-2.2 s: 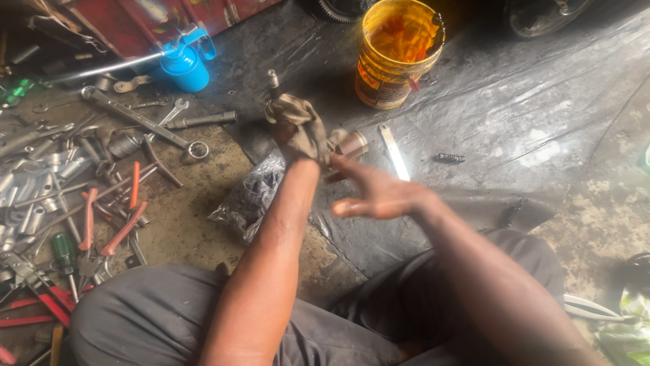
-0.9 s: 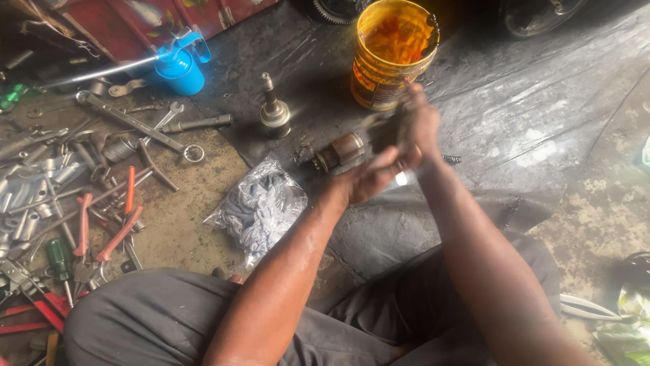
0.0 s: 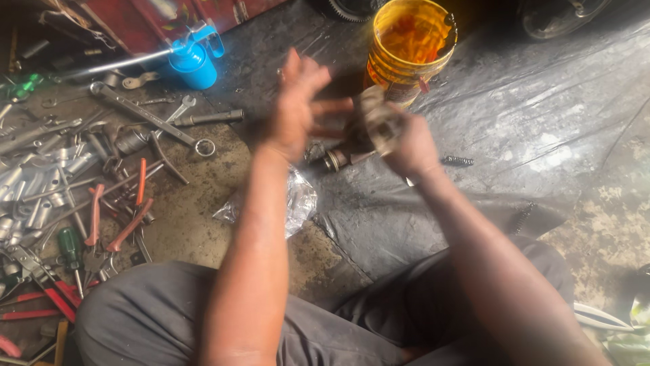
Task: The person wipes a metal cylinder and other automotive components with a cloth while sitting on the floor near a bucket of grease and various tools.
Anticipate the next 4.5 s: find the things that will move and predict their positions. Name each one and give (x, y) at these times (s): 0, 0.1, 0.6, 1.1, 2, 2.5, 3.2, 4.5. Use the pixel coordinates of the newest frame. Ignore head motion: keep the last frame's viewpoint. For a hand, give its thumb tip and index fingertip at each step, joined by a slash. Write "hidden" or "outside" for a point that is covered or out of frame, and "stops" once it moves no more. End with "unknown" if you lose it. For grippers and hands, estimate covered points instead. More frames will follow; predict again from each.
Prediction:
dirty brown rag: (374, 124) (395, 116) (324, 175) (352, 254) stops
white ribbed cloth: hidden hidden hidden hidden (291, 163) (401, 100) (373, 135) (378, 155)
clear plastic bag of rags: (297, 201) (297, 201) (297, 201) (276, 207) (278, 200) (285, 195) (259, 195) (259, 195)
left hand: (305, 69)/(306, 62) (290, 69)/(326, 51) (240, 50)/(257, 50) (256, 172)/(248, 159) (283, 180)/(295, 147) (279, 187)/(279, 153) (378, 136)/(406, 146) (366, 112)/(413, 126)
right hand: (369, 124)/(367, 114) (373, 117)/(362, 117) (345, 184)/(339, 159) (282, 187)/(276, 184) (293, 167)/(291, 160) (487, 39)/(463, 38) (405, 74)/outside (407, 86)/(391, 98)

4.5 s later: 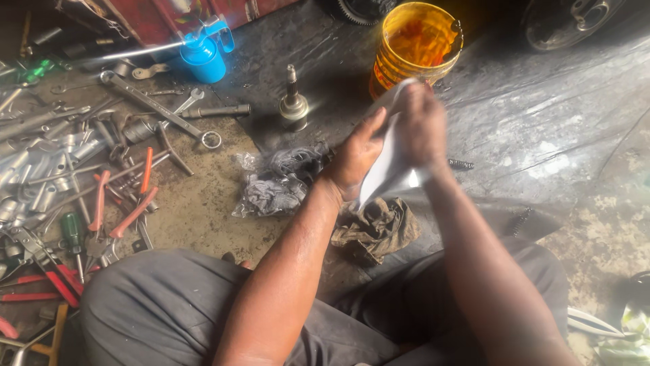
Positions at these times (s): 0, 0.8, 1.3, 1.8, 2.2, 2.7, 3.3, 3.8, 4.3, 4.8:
white ribbed cloth: (386, 153) (406, 181) (359, 214) (380, 125) (366, 113) (461, 103) (409, 119) (396, 121) (321, 109) (349, 141)
left hand: (377, 109)/(421, 125) (403, 196)/(393, 155) (367, 119)/(406, 103) (296, 75)/(327, 69) (337, 112)/(347, 49) (338, 104)/(400, 69) (422, 125)/(419, 105) (392, 122)/(395, 107) (310, 92)/(322, 91) (358, 119)/(362, 120)
right hand: (416, 87)/(400, 98) (386, 148)/(382, 151) (371, 171)/(366, 179) (384, 125)/(375, 125) (366, 129)/(352, 121) (469, 78)/(451, 78) (441, 87)/(410, 83) (425, 104)/(384, 99) (374, 128)/(366, 120) (357, 138)/(369, 80)

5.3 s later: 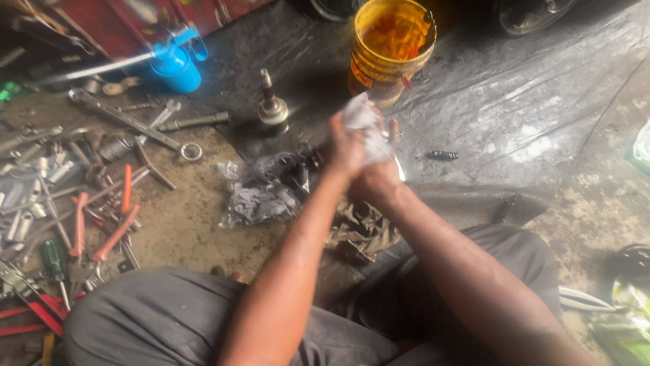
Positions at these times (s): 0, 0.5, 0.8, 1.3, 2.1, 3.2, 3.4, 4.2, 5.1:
white ribbed cloth: (366, 130) (340, 130) (366, 130) (365, 178) (348, 119) (386, 109) (361, 122) (422, 99) (359, 125)
metal cylinder: (315, 157) (315, 157) (315, 157) (315, 157) hidden (348, 137) (333, 119) (345, 112) (350, 128)
left hand: (359, 126)/(350, 112) (348, 120)/(355, 138) (385, 122)/(376, 140) (386, 122)/(384, 150) (340, 89)/(354, 105) (348, 151)/(341, 128) (345, 120)/(340, 106) (313, 79)/(314, 98) (350, 95)/(347, 107)
right hand: (337, 168)/(338, 108) (361, 137)/(342, 108) (407, 81)/(351, 95) (436, 92)/(373, 70) (476, 77)/(404, 56) (409, 93)/(390, 86) (362, 121)/(357, 97) (407, 90)/(390, 87) (359, 123)/(362, 118)

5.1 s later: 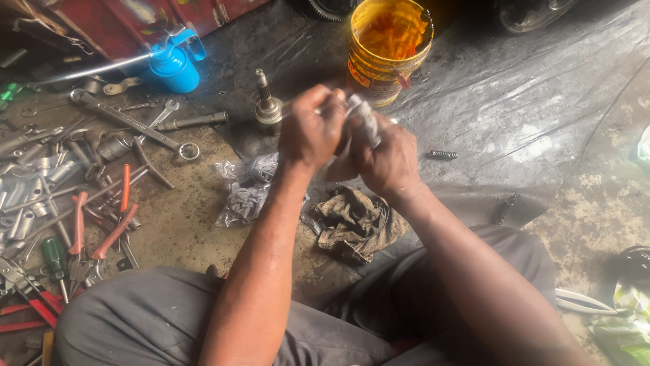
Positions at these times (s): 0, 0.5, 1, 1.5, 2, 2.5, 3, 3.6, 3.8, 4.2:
white ribbed cloth: (357, 127) (448, 114) (353, 176) (351, 122) (440, 119) (412, 188) (326, 229) stops
metal cylinder: (343, 130) (344, 132) (336, 126) (330, 120) (335, 132) (358, 168) (319, 125) (333, 145) (335, 150) (333, 151)
flat metal file: (386, 146) (386, 146) (386, 146) (386, 146) (386, 146) (386, 146) (386, 146) (388, 125) (392, 122) (347, 137)
left hand: (345, 97)/(343, 110) (323, 89)/(327, 105) (353, 108)/(352, 114) (334, 84)/(330, 89) (330, 87)/(323, 94) (360, 122)/(351, 109) (291, 110)/(298, 115) (334, 142)/(313, 142) (337, 154)/(314, 145) (346, 162)/(323, 144)
right hand: (356, 125)/(360, 120) (371, 93)/(381, 104) (367, 114)/(347, 122) (357, 119)/(356, 101) (392, 107)/(412, 82) (345, 173)/(341, 168) (363, 164)/(378, 168) (395, 138)/(402, 136) (405, 131)/(408, 130) (352, 144)/(349, 130)

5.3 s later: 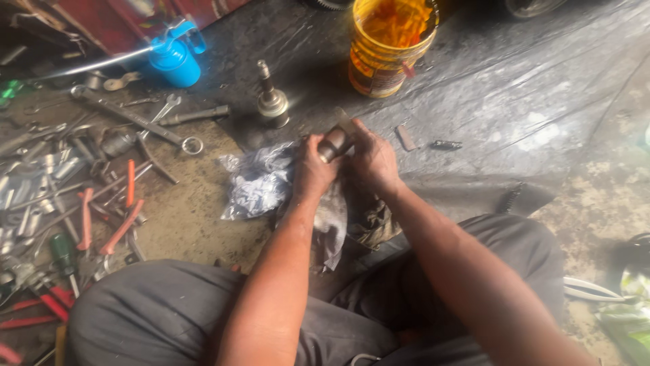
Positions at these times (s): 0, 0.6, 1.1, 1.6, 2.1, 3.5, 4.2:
flat metal file: (345, 122) (350, 131) (345, 125) (335, 133) (347, 124) (342, 138) (347, 129)
right hand: (346, 157)/(342, 142) (358, 144)/(346, 128) (355, 150)/(348, 125) (349, 149)/(345, 134) (357, 147)/(349, 129) (352, 141)/(341, 126) (358, 145)/(351, 129)

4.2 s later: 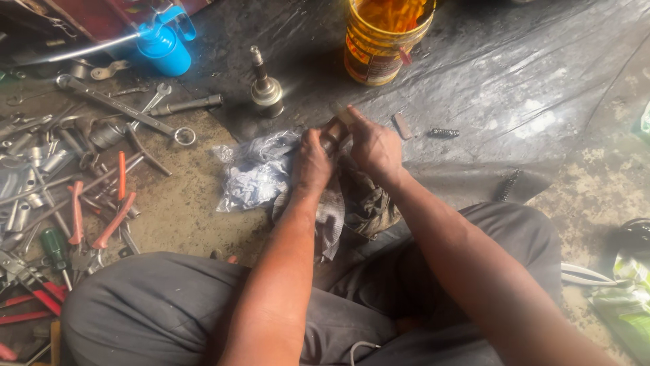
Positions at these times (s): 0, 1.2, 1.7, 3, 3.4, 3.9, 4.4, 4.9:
flat metal file: (342, 114) (342, 114) (334, 125) (343, 112) (335, 123) (340, 120) (338, 115) (345, 116)
left hand: (326, 146)/(317, 130) (335, 143)/(317, 129) (333, 141)/(318, 129) (338, 141)/(319, 128) (341, 142)/(321, 128) (340, 143)/(321, 128) (341, 145)/(319, 128) (332, 144)/(320, 129)

